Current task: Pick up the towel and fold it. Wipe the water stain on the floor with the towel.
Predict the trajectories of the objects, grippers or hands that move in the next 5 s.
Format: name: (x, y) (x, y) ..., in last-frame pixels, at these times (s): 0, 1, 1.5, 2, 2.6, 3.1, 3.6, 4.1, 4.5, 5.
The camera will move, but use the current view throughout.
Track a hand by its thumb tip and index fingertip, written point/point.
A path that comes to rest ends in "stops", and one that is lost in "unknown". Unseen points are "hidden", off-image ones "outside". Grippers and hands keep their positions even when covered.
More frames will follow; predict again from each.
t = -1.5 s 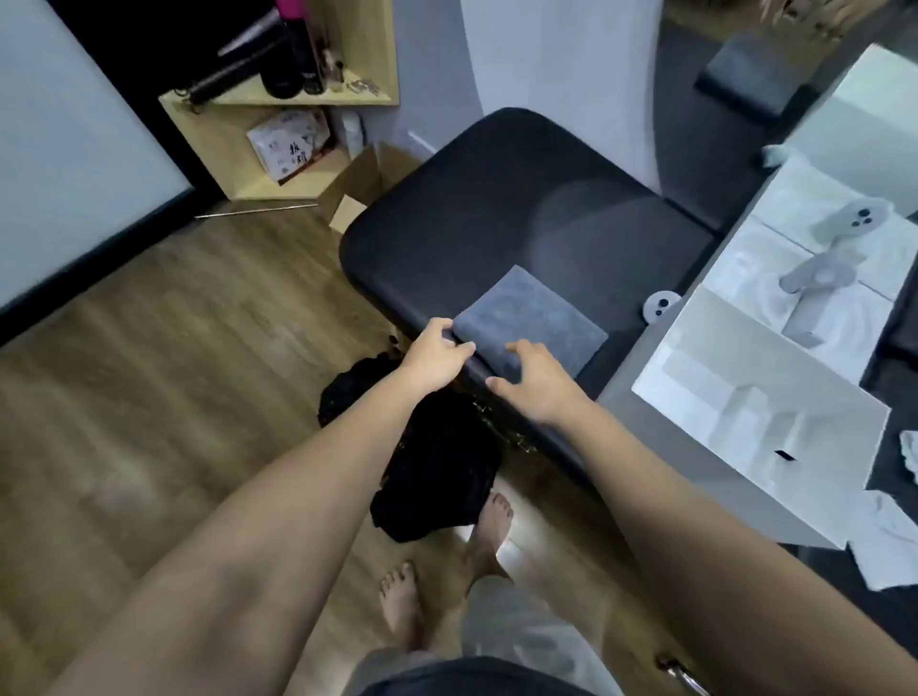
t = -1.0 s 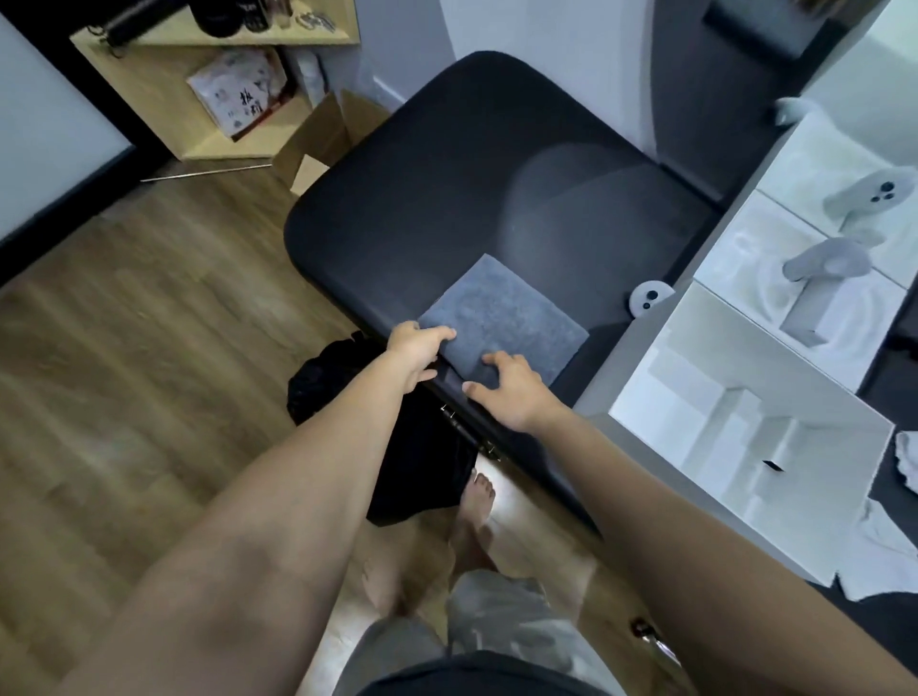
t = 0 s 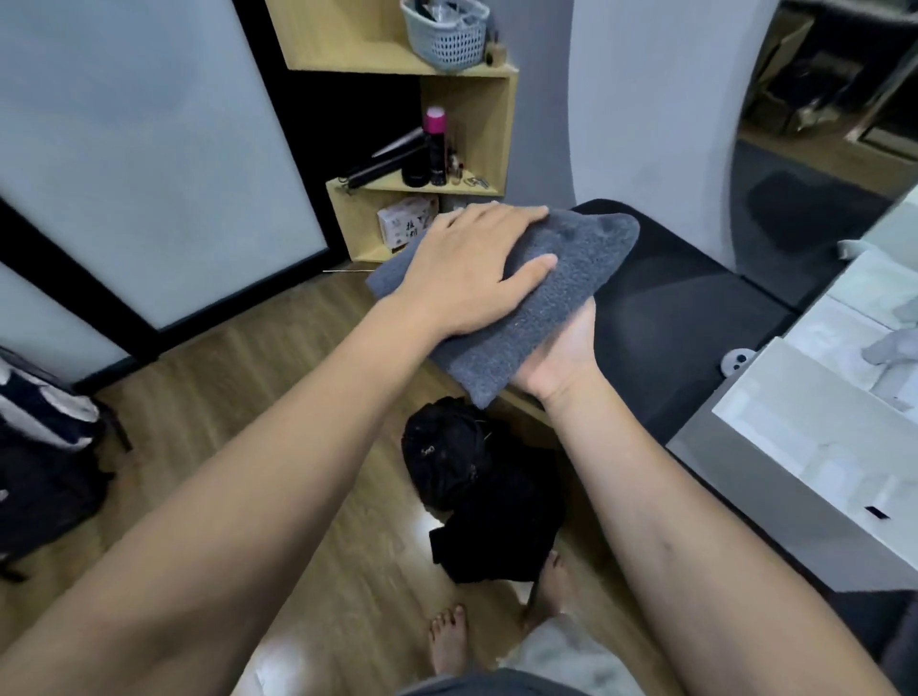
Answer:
blue-grey towel: (514, 294) outside outside outside outside (233, 685) (298, 610) (280, 638) (277, 613) (314, 620)
left hand: (546, 255)/(540, 212) outside outside outside outside outside/(177, 685) (235, 670)/(197, 652) (250, 677)/(199, 654) (250, 676)/(203, 651) (219, 650)/(202, 648)
right hand: (558, 251)/(502, 244) outside outside outside outside (253, 650)/(240, 662) (302, 586)/(298, 597) (262, 657)/(281, 612) (260, 620)/(271, 592) (304, 626)/(308, 600)

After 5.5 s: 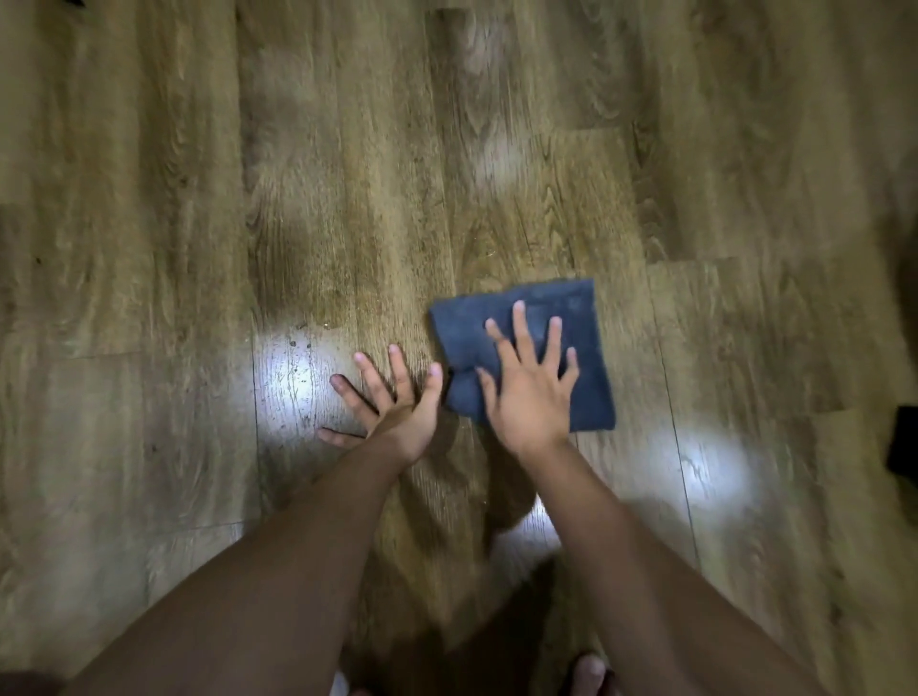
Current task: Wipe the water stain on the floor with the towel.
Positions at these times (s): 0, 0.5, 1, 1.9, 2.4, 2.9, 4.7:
blue-grey towel: (522, 356) (647, 373) (515, 389) (503, 385) (633, 336) (539, 410) (482, 360)
left hand: (440, 360)/(400, 342) (453, 364)/(391, 338) (442, 367)/(400, 348) (437, 369)/(397, 351) (443, 364)/(397, 345) (397, 383)/(347, 354) unknown
right hand: (481, 373)/(494, 325) (607, 356)/(635, 327) (477, 421)/(489, 374) (466, 418)/(474, 368) (590, 316)/(618, 294) (517, 454)/(513, 404) (463, 393)/(455, 355)

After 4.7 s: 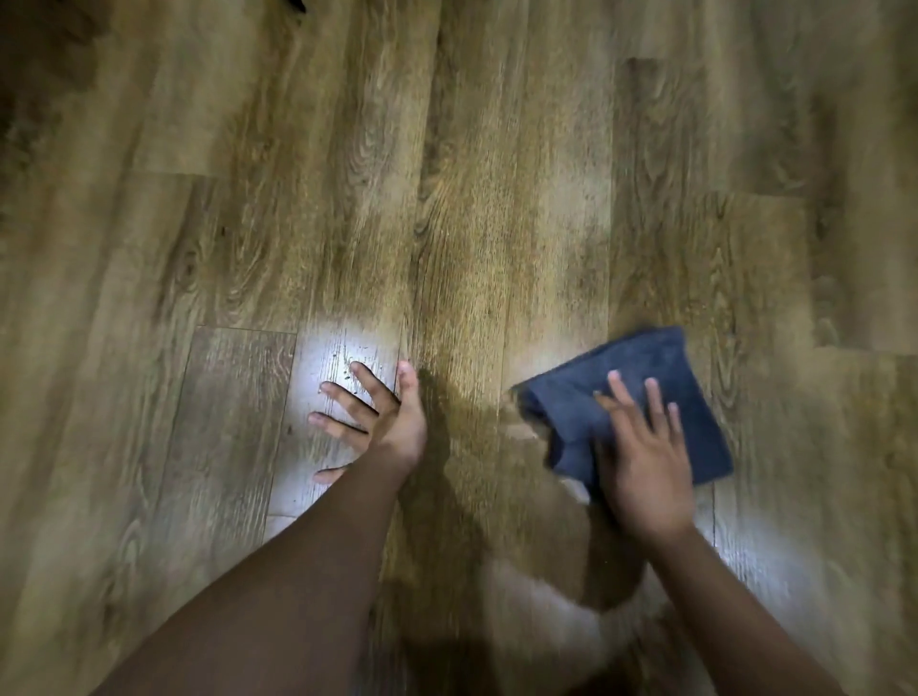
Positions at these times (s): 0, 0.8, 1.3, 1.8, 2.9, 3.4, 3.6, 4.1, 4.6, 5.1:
blue-grey towel: (628, 412) (607, 422) (456, 342) (581, 360) (513, 275) (593, 445) (678, 371) (557, 479) (766, 413) (711, 496)
right hand: (601, 442)/(597, 400) (581, 453)/(582, 413) (414, 369)/(421, 331) (545, 357)/(562, 323) (466, 269)/(488, 233) (570, 485)/(567, 439) (640, 357)/(676, 326) (526, 519)/(529, 476) (721, 381)/(760, 365) (678, 521)/(685, 485)

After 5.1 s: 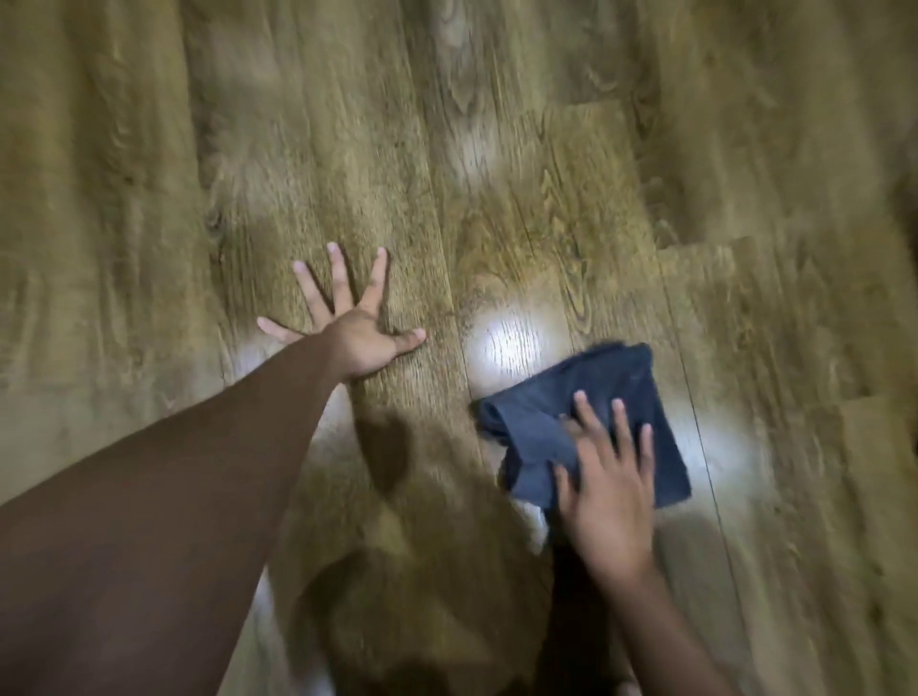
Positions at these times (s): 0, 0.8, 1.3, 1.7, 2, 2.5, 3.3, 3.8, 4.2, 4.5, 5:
blue-grey towel: (585, 428) (565, 342) (541, 150) (559, 277) (604, 151) (476, 230) (468, 191) (632, 203) (525, 394) (659, 348) (420, 439)
left hand: (434, 343)/(388, 254) (438, 352)/(357, 234) (441, 348)/(356, 215) (439, 345)/(362, 213) (436, 340)/(366, 209) (435, 334)/(357, 209) (435, 331)/(348, 196) (435, 329)/(360, 203) (432, 311)/(363, 206) (422, 296)/(366, 209) (261, 290)/(264, 289)
right hand: (558, 462)/(563, 423) (538, 385)/(539, 340) (494, 137)/(529, 99) (539, 314)/(535, 282) (560, 133)/(600, 100) (460, 279)/(445, 233) (435, 229)/(434, 194) (586, 185)/(629, 155) (497, 442)/(496, 402) (625, 339)/(658, 304) (383, 492)/(384, 442)

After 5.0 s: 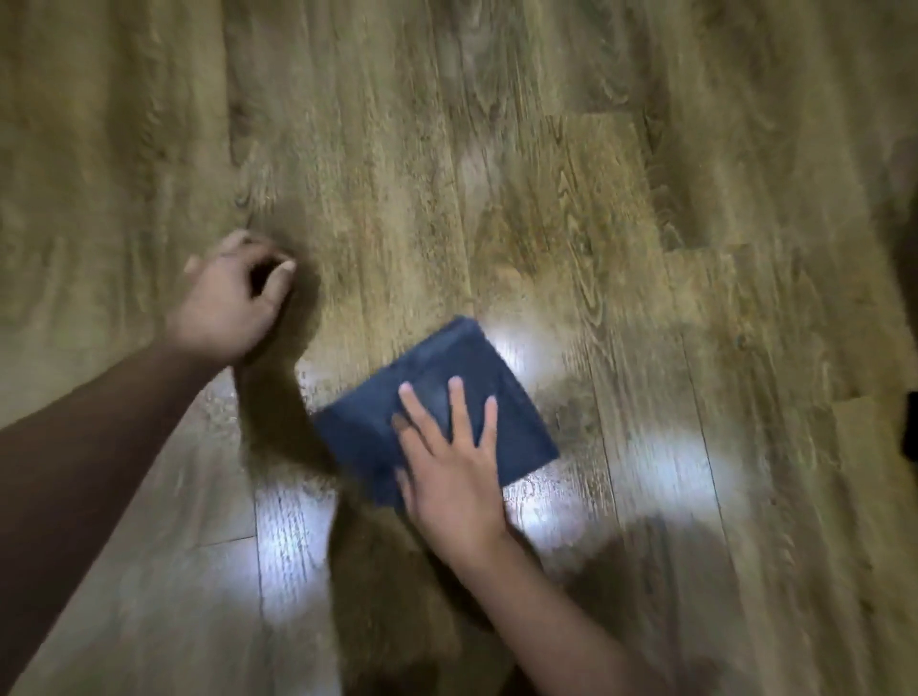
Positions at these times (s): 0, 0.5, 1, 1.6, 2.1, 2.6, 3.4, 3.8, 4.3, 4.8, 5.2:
blue-grey towel: (436, 419) (508, 293) (296, 491) (286, 359) (233, 311) (226, 409) (127, 208) (244, 406) (171, 195) (291, 391) (252, 190)
left hand: (292, 263)/(292, 265) (141, 361)/(125, 336) (139, 362)/(131, 336) (64, 354)/(64, 348) (32, 367)/(23, 359) (40, 375)/(29, 362) (6, 370)/(15, 347) (22, 375)/(20, 347) (33, 371)/(32, 355) (34, 323)/(15, 320) (68, 260)/(43, 239)
right hand: (399, 469)/(400, 421) (461, 279)/(495, 248) (280, 545)/(266, 509) (251, 410)/(247, 367) (192, 347)/(190, 312) (210, 479)/(189, 437) (79, 230)/(83, 191) (226, 474)/(225, 439) (124, 208)/(134, 168) (279, 447)/(267, 408) (217, 201)/(232, 166)

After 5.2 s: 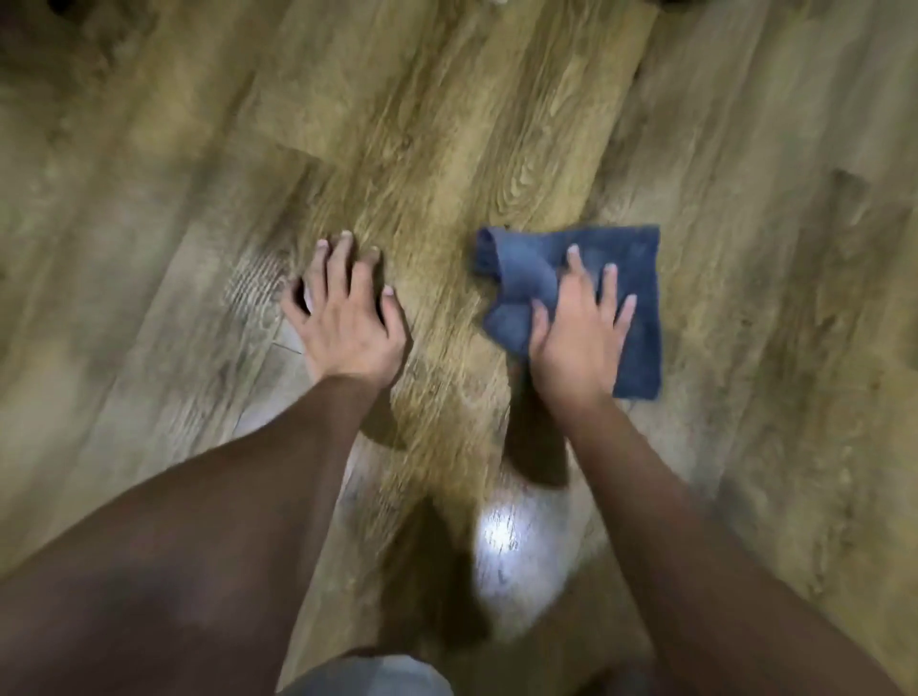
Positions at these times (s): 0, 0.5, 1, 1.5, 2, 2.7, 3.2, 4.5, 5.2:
blue-grey towel: (572, 306) (532, 405) (598, 208) (508, 420) (579, 199) (441, 367) (419, 186) (546, 275) (500, 385)
left hand: (387, 290)/(371, 257) (385, 298)/(364, 264) (386, 295)/(366, 266) (387, 295)/(368, 261) (349, 258)/(337, 232) (283, 249)/(267, 215) (277, 250)/(263, 216) (286, 241)/(286, 221) (374, 303)/(373, 271)
right hand: (538, 302)/(562, 269) (490, 448)/(503, 399) (564, 194)/(596, 165) (467, 456)/(476, 418) (545, 185)/(584, 152) (412, 405)/(409, 358) (396, 232)/(383, 191) (524, 323)/(519, 268) (483, 418)/(485, 378)

